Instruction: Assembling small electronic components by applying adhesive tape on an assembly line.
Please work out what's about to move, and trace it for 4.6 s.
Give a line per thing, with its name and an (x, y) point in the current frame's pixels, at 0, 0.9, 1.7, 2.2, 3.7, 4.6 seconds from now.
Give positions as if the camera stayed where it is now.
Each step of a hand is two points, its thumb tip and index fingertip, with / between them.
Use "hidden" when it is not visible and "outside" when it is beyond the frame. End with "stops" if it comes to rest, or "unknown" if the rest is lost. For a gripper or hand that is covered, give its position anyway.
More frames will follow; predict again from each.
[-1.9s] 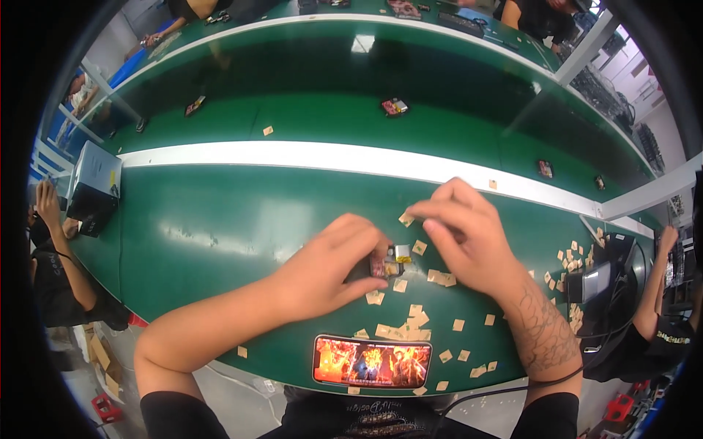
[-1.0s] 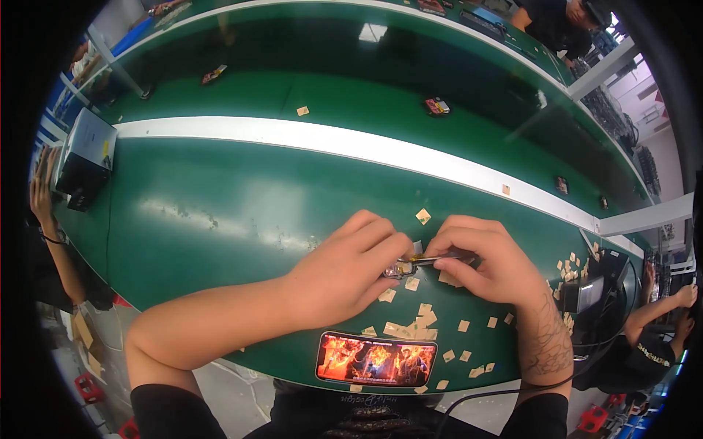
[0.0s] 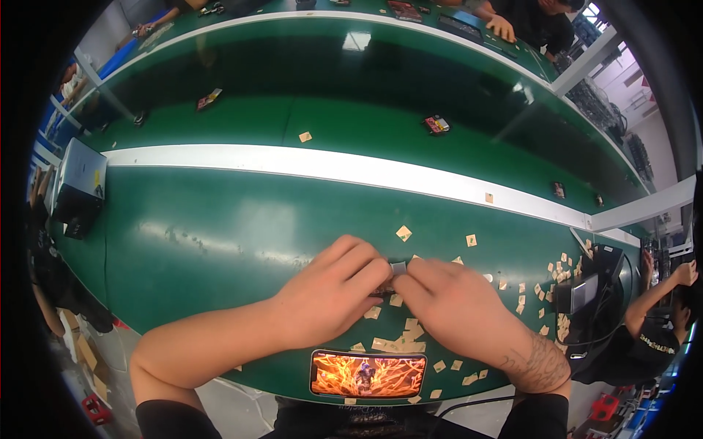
open smartwatch body with battery: (390, 277) (386, 274) (396, 283) (388, 283) (387, 297) (394, 205)
thin metal tweezers: (439, 260) (442, 254) (424, 270) (427, 272) (416, 262) (444, 228)
left hand: (372, 301)/(382, 281) (371, 300)/(386, 287) (376, 304)/(387, 281) (373, 304)/(385, 281) (373, 296)/(386, 268) (375, 196)/(377, 178)
right hand: (415, 303)/(404, 285) (435, 256)/(427, 256) (403, 279)/(399, 262) (413, 286)/(403, 269) (398, 269)/(397, 259) (419, 237)/(429, 214)

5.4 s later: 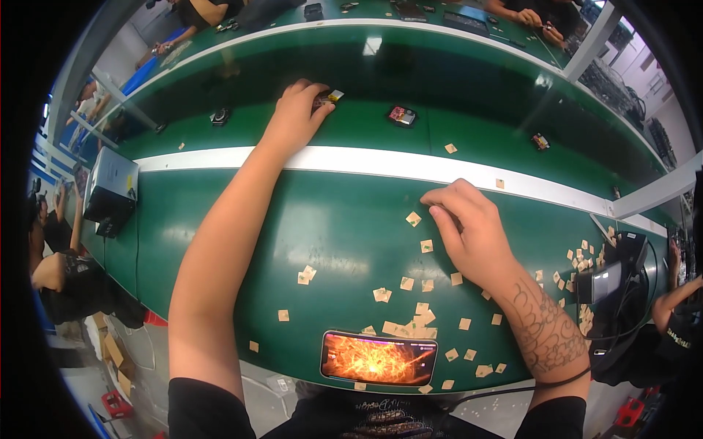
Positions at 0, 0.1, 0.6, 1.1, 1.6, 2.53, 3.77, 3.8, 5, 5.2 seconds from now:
open smartwatch body with battery: (324, 100) (327, 100) (390, 249) (379, 249) (380, 247) (376, 245) (386, 251) stops
thin metal tweezers: (442, 217) (440, 218) (434, 221) (412, 255) (421, 264) (439, 281) (437, 246) (437, 246) (426, 256) (433, 253)
left hand: (328, 107)/(326, 90) (337, 111)/(335, 94) (387, 270)/(401, 230) (384, 270)/(397, 232) (381, 272)/(394, 233) (378, 269)/(388, 229) (381, 277)/(393, 258) (381, 278)/(393, 258) (387, 275)/(388, 256) (389, 275)/(390, 252)
right hand: (434, 210)/(427, 201) (436, 208)/(427, 199) (437, 221)/(423, 210) (429, 261)/(410, 254) (427, 266)/(413, 254) (426, 287)/(422, 282) (416, 256)/(418, 244) (416, 257)/(418, 244) (408, 260)/(402, 244) (410, 262)/(406, 245)

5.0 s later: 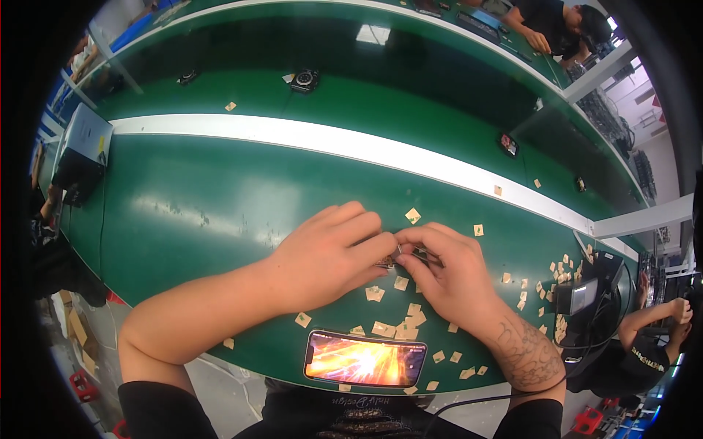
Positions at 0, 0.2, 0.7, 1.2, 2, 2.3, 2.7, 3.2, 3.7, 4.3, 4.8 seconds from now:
open smartwatch body with battery: (391, 257) (392, 256) (383, 260) (400, 250) (419, 247) (425, 246) (449, 245) (507, 157) (513, 155) (528, 151) (528, 151)
open smartwatch body with battery: (305, 81) (305, 81) (305, 81) (305, 81) (305, 81) (305, 81) (305, 81) (305, 81) (435, 94) (408, 206) (404, 217)
thin metal tweezers: (424, 256) (429, 254) (429, 252) (429, 251) hidden hidden hidden hidden hidden hidden (445, 204)
left hand: (378, 272)/(383, 253) (381, 273)/(387, 249) (382, 274)/(390, 248) (378, 271)/(393, 254) (378, 254)/(388, 242) (375, 251)/(392, 237) (363, 242)/(401, 220) (363, 107)/(381, 73) (395, 116)/(415, 83) (388, 222)/(412, 205) (375, 251)/(405, 198)
right hand: (403, 259)/(399, 241) (404, 260)/(403, 242) (405, 251)/(402, 242) (409, 251)/(408, 233) (407, 255)/(409, 237) (408, 253)/(412, 234) (417, 243)/(420, 225) (502, 160)/(512, 151) (494, 169)/(509, 160) (463, 192)/(460, 186) (447, 208)/(443, 200)

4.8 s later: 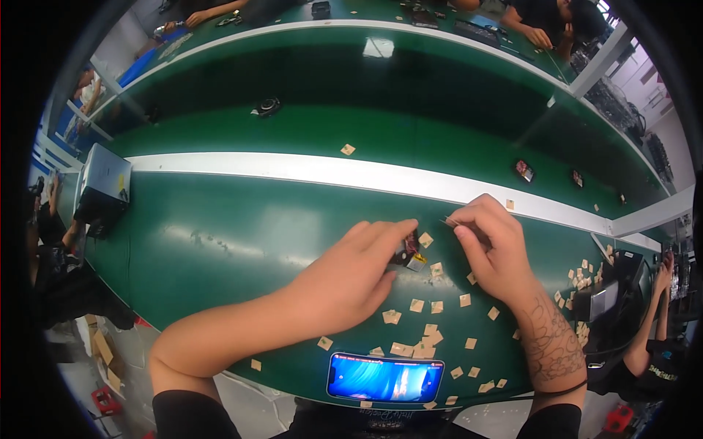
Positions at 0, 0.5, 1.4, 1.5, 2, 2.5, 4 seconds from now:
open smartwatch body with battery: (406, 251) (409, 278) (398, 274) (400, 274) (400, 280) stops
thin metal tweezers: (456, 225) (434, 269) (444, 253) (442, 251) (449, 259) (456, 267) (454, 265)
left hand: (390, 276)/(415, 223) (386, 294)/(406, 231) (395, 288)/(421, 230) (389, 292)/(416, 232) (393, 294)/(421, 233) (389, 293)/(413, 250) (386, 296)/(407, 272)
right hand: (458, 229)/(454, 221) (435, 272)/(428, 262) (449, 259)/(438, 250) (449, 255)/(439, 249) (425, 261)/(431, 248) (432, 279)/(427, 265) (436, 273)/(429, 263)

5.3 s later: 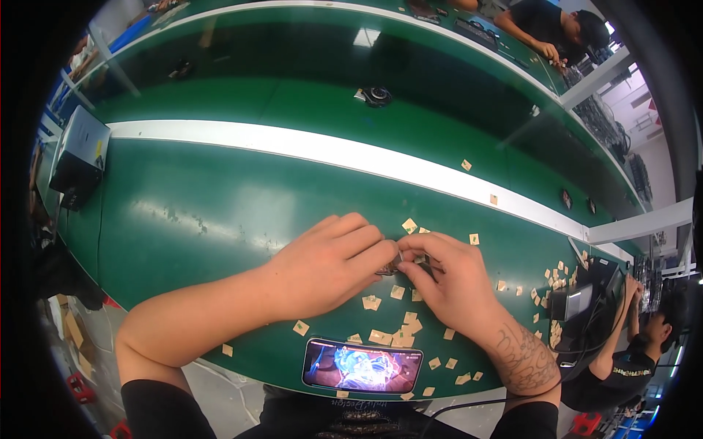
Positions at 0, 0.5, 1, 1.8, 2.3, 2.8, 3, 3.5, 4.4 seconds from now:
open smartwatch body with battery: (390, 264) (387, 264) (388, 265) (398, 270) (398, 262) (395, 261) (395, 260) (404, 255) (496, 165)
thin metal tweezers: (427, 261) (430, 258) (423, 261) (430, 252) (434, 247) (427, 255) (426, 255) (434, 248) hidden
left hand: (371, 280)/(389, 255) (372, 280)/(390, 254) (372, 278)/(390, 258) (373, 278)/(389, 254) (372, 279)/(398, 254) (378, 266)/(381, 250) (375, 264)/(380, 250) (372, 272)/(398, 229) (403, 181)/(428, 146)
right hand: (404, 265)/(402, 247) (407, 266)/(403, 247) (404, 266)/(402, 250) (404, 262)/(405, 240) (400, 262)/(400, 247) (400, 263)/(403, 251) (397, 263)/(402, 254) (401, 254)/(404, 242) (442, 202)/(448, 189)

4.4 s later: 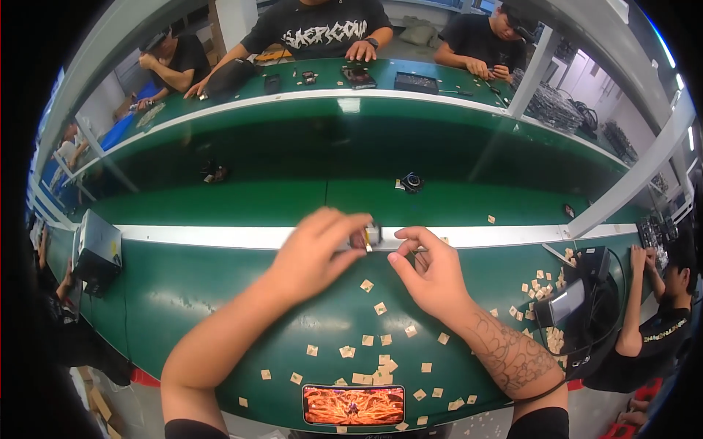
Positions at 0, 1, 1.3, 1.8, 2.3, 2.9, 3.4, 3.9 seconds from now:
open smartwatch body with battery: (367, 236) (375, 271) (370, 276) (386, 269) (390, 267) (378, 270) (381, 204) (417, 190)
left hand: (356, 249)/(365, 217) (363, 281)/(385, 268) (363, 277)/(380, 266) (364, 279)/(381, 242) (363, 278)/(386, 262) (365, 270)/(380, 261) (364, 202)/(363, 200) (466, 191)/(476, 175)
right hand: (393, 258)/(397, 245) (388, 282)/(390, 268) (384, 285)/(385, 272) (389, 275)/(395, 268) (391, 276)/(394, 267) (388, 275)/(389, 263) (400, 253)/(411, 238) (407, 285)/(416, 268)

